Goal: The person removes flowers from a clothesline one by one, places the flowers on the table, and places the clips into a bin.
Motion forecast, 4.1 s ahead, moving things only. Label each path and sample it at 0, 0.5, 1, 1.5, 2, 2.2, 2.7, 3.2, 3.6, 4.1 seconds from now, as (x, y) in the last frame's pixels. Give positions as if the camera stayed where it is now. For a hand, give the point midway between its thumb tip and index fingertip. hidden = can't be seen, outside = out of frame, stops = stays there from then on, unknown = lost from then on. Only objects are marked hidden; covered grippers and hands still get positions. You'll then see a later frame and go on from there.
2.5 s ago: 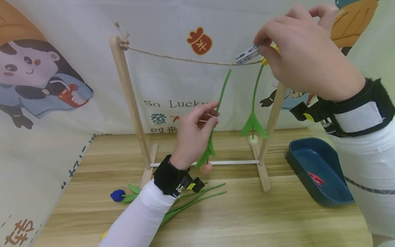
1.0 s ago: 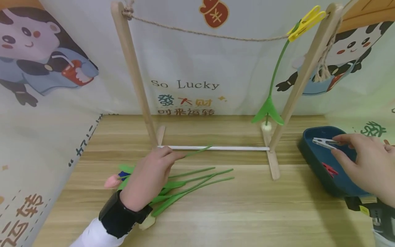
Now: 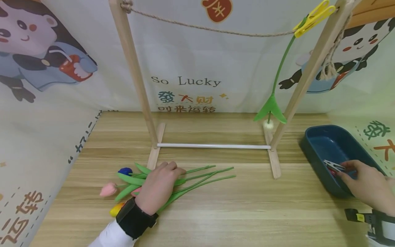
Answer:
gray clothespin: (335, 167) (337, 169) (338, 175) (338, 175) (343, 178) stops
left hand: (176, 171) (176, 172) (175, 173) (174, 171) (178, 164) (180, 157) (193, 133) (214, 105) (240, 80) (264, 72)
right hand: (328, 166) (331, 171) (330, 174) (334, 169) (340, 151) (343, 141) (354, 105) (359, 47) (340, 11) (309, 19)

